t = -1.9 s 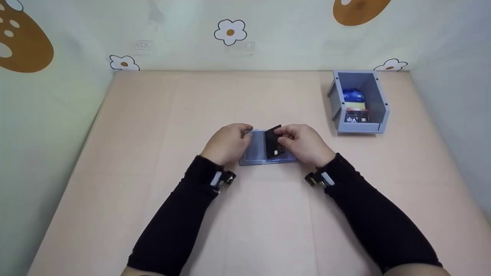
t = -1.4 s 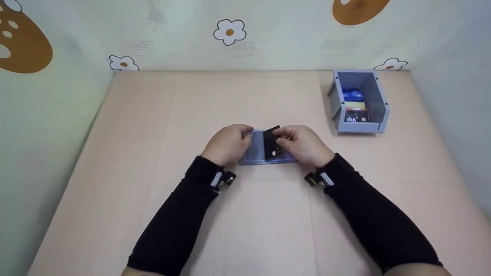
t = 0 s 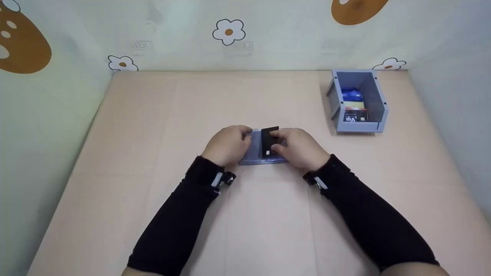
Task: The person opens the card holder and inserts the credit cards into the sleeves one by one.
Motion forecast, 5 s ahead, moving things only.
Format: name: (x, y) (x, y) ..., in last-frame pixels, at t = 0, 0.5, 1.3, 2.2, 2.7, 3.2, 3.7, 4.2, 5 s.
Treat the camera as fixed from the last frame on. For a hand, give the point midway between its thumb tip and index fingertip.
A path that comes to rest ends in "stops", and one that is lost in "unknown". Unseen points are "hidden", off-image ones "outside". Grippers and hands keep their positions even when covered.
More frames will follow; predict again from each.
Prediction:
plain black chip card: (270, 142) (270, 144) (266, 144) (259, 145) (257, 145) (254, 145) (253, 146) (253, 146) (258, 146)
right hand: (268, 143) (266, 147) (267, 148) (262, 153) (261, 153) (259, 154) (258, 155) (259, 154) (303, 116)

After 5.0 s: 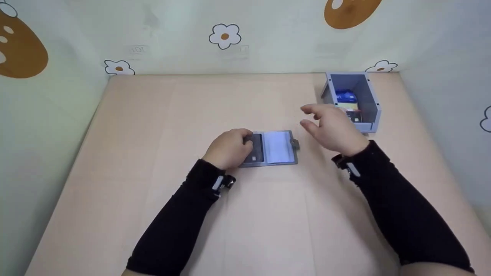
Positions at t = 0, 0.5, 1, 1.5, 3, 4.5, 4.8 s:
black VIP card: (354, 119) (354, 119) (354, 119) (343, 118) (344, 117) (347, 110) (351, 98)
right hand: (299, 117) (347, 97) (343, 110) (346, 118) (348, 112) (351, 108) (357, 98)

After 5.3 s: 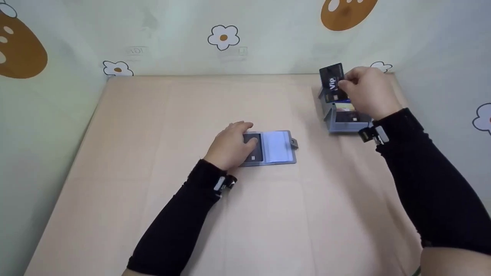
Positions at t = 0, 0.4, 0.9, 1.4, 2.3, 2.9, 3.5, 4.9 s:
black VIP card: (334, 83) (300, 96) (272, 117) (264, 125) (258, 131) (256, 138) (256, 144) (260, 146)
left hand: (251, 134) (251, 127) (251, 120) (253, 123) (247, 125) (246, 131) (248, 136) (252, 139)
right hand: (338, 84) (305, 101) (277, 121) (268, 128) (279, 123) (277, 135) (276, 145) (276, 147)

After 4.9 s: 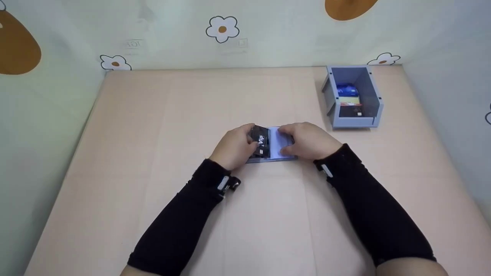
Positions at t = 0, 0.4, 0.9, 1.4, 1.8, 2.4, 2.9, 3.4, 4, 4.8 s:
black VIP card: (260, 142) (261, 141) (263, 141) (265, 142) (267, 142) (272, 142) (274, 144) (277, 144) stops
left hand: (252, 135) (253, 135) (254, 137) (253, 137) (254, 139) (262, 143) (267, 151) stops
right hand: (277, 144) (277, 143) (277, 143) (279, 140) (281, 139) (282, 136) (283, 135) (283, 136) (286, 133) (281, 134)

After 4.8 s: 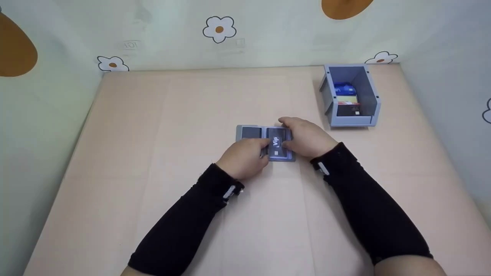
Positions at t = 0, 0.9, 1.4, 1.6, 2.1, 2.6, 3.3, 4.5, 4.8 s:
left hand: (267, 151) (266, 150) (268, 144) (267, 140) (262, 133) (257, 133) (252, 136) (246, 143) (245, 143)
right hand: (279, 134) (278, 126) (277, 120) (276, 120) (271, 123) (267, 127) (267, 127) (303, 108) (341, 95)

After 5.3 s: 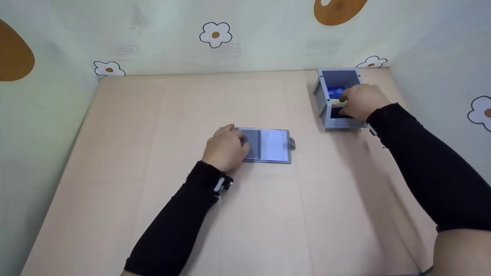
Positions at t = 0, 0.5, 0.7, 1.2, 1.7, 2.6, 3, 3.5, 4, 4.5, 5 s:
black card with red stripe: (338, 113) (336, 113) (335, 112) (336, 112) (335, 112) (336, 111) (335, 110) (334, 109) (334, 105) (334, 101) (335, 96)
right hand: (338, 109) (337, 113) (337, 113) (335, 113) (335, 110) (334, 105) (335, 104) (335, 104) (333, 107) (334, 104) (335, 100)

